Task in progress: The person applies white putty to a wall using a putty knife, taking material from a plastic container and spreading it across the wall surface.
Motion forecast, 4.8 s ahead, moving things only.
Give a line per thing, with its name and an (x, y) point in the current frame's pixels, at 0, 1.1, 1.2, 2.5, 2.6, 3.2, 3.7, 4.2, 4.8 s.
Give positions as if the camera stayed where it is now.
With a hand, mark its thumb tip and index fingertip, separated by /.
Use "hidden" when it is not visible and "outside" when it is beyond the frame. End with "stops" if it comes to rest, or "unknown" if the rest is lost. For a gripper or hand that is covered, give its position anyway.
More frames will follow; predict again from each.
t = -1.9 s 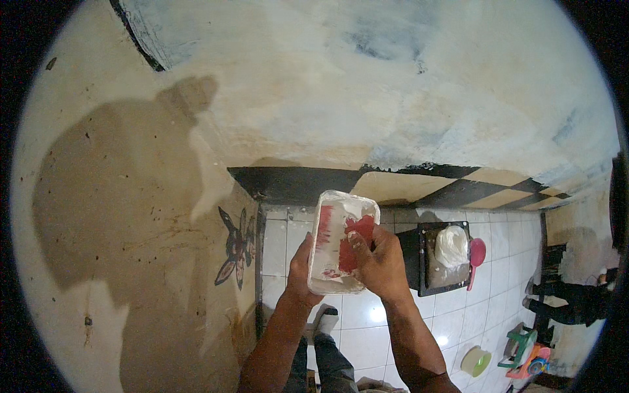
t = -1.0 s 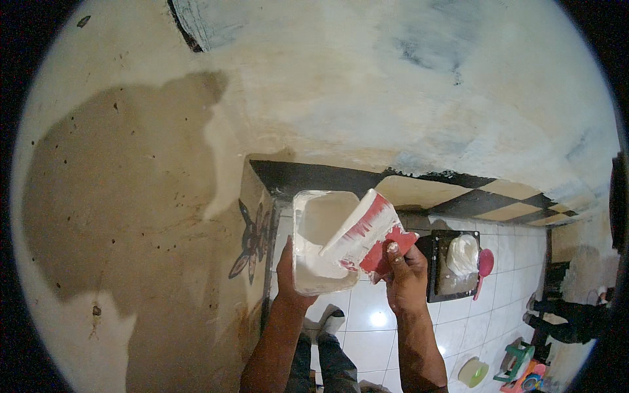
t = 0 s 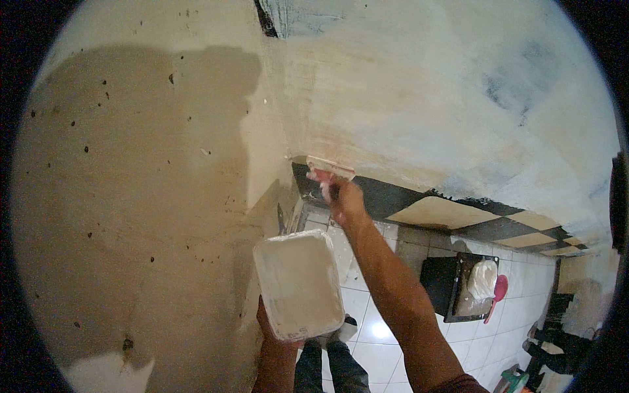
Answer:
white plastic putty container: (299, 285) (292, 301) (291, 302) (294, 306) (291, 305) (289, 314) (302, 309) (306, 309) (316, 307)
red putty knife: (329, 172) (351, 167) (346, 175) (365, 193) (351, 199) (334, 155) (327, 177) (436, 188) (411, 163)
left hand: (259, 296)/(278, 275) (255, 313)/(273, 288) (254, 314)/(272, 289) (254, 314)/(273, 291) (253, 314)/(273, 291) (257, 322)/(276, 299) (258, 318)/(278, 295) (267, 318)/(287, 296) (273, 318)/(293, 296)
right hand: (329, 173)/(322, 172) (354, 173)/(350, 168) (352, 181)/(347, 175) (365, 213)/(367, 205) (359, 220)/(360, 209) (361, 190)/(348, 175) (325, 224)/(317, 212) (432, 229)/(427, 213) (401, 199)/(395, 181)

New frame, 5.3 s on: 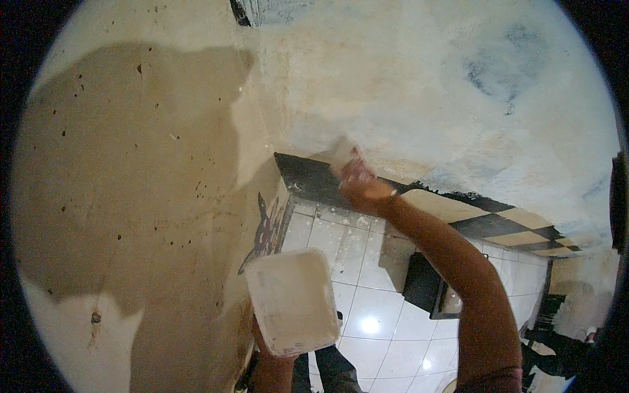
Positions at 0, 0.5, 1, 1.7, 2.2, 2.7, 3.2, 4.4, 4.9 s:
white plastic putty container: (292, 302) (289, 303) (285, 305) (293, 304) (289, 304) (299, 299) (331, 267) (354, 258) (352, 260)
red putty knife: (349, 159) (375, 189) (349, 151) (412, 173) (295, 156) (452, 197) (414, 272) (368, 271) (369, 257)
left hand: (250, 313)/(271, 291) (251, 314)/(273, 291) (250, 313)/(273, 289) (256, 313)/(279, 292) (252, 315)/(274, 292) (262, 305)/(287, 284) (294, 266)/(318, 252) (315, 250)/(344, 244) (318, 252)/(345, 242)
right hand: (360, 193)/(353, 182) (370, 227)/(365, 214) (355, 190)/(350, 174) (414, 202)/(409, 185) (295, 204)/(292, 191) (448, 227)/(443, 212) (434, 287)/(429, 283) (380, 260)/(376, 264) (383, 256)/(378, 260)

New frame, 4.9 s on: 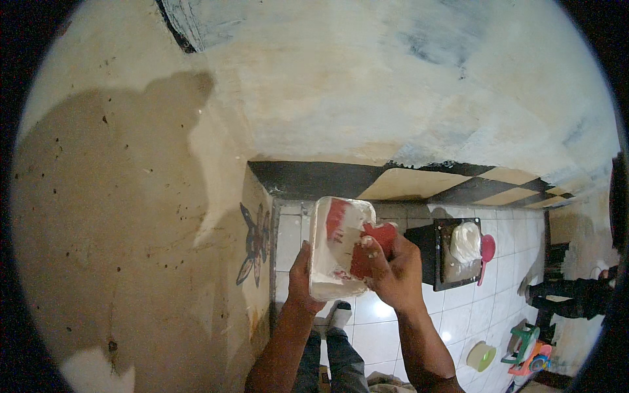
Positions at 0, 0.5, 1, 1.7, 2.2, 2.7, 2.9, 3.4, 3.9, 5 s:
white plastic putty container: (342, 248) (326, 241) (290, 244) (292, 271) (291, 276) (291, 281) (292, 282) (299, 283) (304, 280) (288, 284)
red putty knife: (354, 242) (365, 231) (380, 182) (384, 179) (376, 160) (382, 180) (392, 135) (385, 153) (386, 143) (365, 123)
left hand: (307, 246)/(332, 232) (287, 246)/(311, 226) (255, 256)/(273, 235) (257, 283)/(274, 259) unknown
right hand: (366, 239)/(363, 243) (386, 236)/(376, 235) (387, 190)/(385, 186) (390, 181)/(388, 175) (378, 160)/(373, 157) (388, 175)/(384, 172) (398, 148)/(396, 148) (395, 153)/(393, 151) (390, 146)/(387, 143) (372, 131)/(370, 132)

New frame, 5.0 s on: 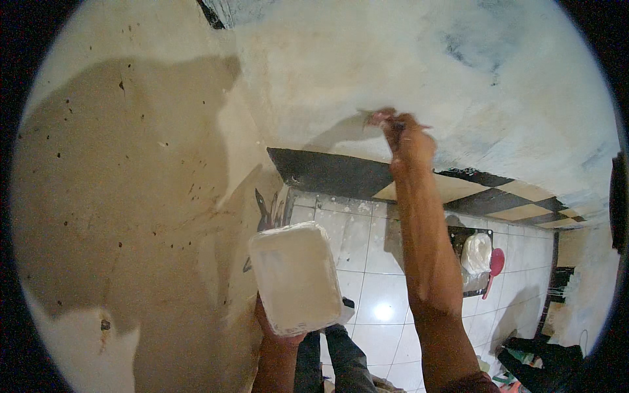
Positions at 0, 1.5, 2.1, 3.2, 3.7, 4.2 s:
white plastic putty container: (296, 278) (309, 286) (317, 289) (311, 289) stops
red putty knife: (391, 121) (428, 202) (426, 161) (415, 181) (401, 146) (388, 164)
left hand: (262, 288)/(283, 266) (274, 299)/(295, 274) stops
right hand: (397, 129)/(395, 130) (426, 229)/(420, 211) (421, 192)/(415, 174) (416, 216)/(415, 203) (413, 176)/(401, 160) (390, 199)/(380, 180)

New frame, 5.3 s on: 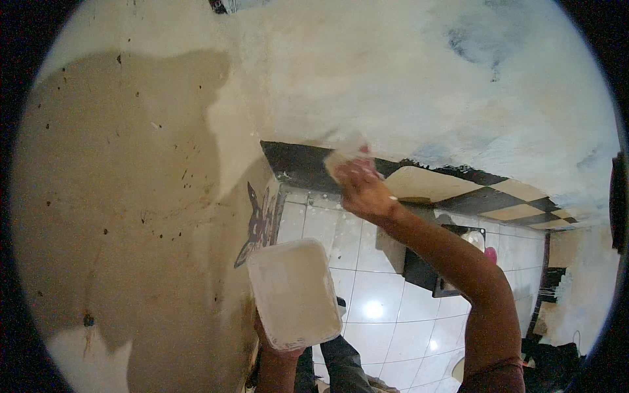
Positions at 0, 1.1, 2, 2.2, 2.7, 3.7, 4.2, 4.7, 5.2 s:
white plastic putty container: hidden (284, 299) (297, 298) (292, 295) (307, 294) (303, 291) (276, 294) (278, 298) (279, 301)
red putty knife: (351, 162) (377, 145) (484, 204) (414, 215) (294, 134) (309, 174) (277, 149) (302, 142) (295, 128)
right hand: (344, 195)/(338, 177) (372, 162)/(367, 149) (472, 227)/(473, 208) (409, 241)/(402, 226) (295, 167)/(293, 160) (326, 181)/(323, 176) (277, 154)/(275, 151) (303, 148)/(302, 141) (302, 138)/(297, 131)

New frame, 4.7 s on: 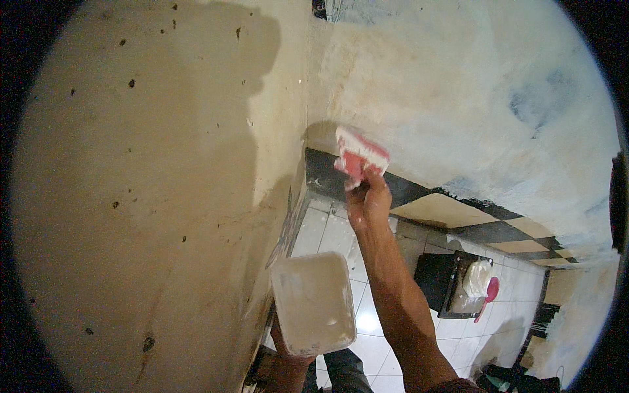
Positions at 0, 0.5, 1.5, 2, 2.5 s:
white plastic putty container: (313, 304) (314, 307) (355, 266) (367, 262) (370, 266)
red putty knife: (360, 157) (357, 143) (403, 268) (383, 262) (381, 265)
left hand: (277, 306)/(302, 285) (278, 311)/(304, 290) (321, 265)/(343, 249) (334, 256)/(358, 243) (334, 262)/(357, 245)
right hand: (361, 164)/(359, 156) (363, 154)/(358, 146) (423, 262)/(416, 260) (398, 258)/(400, 257) (392, 264)/(391, 262)

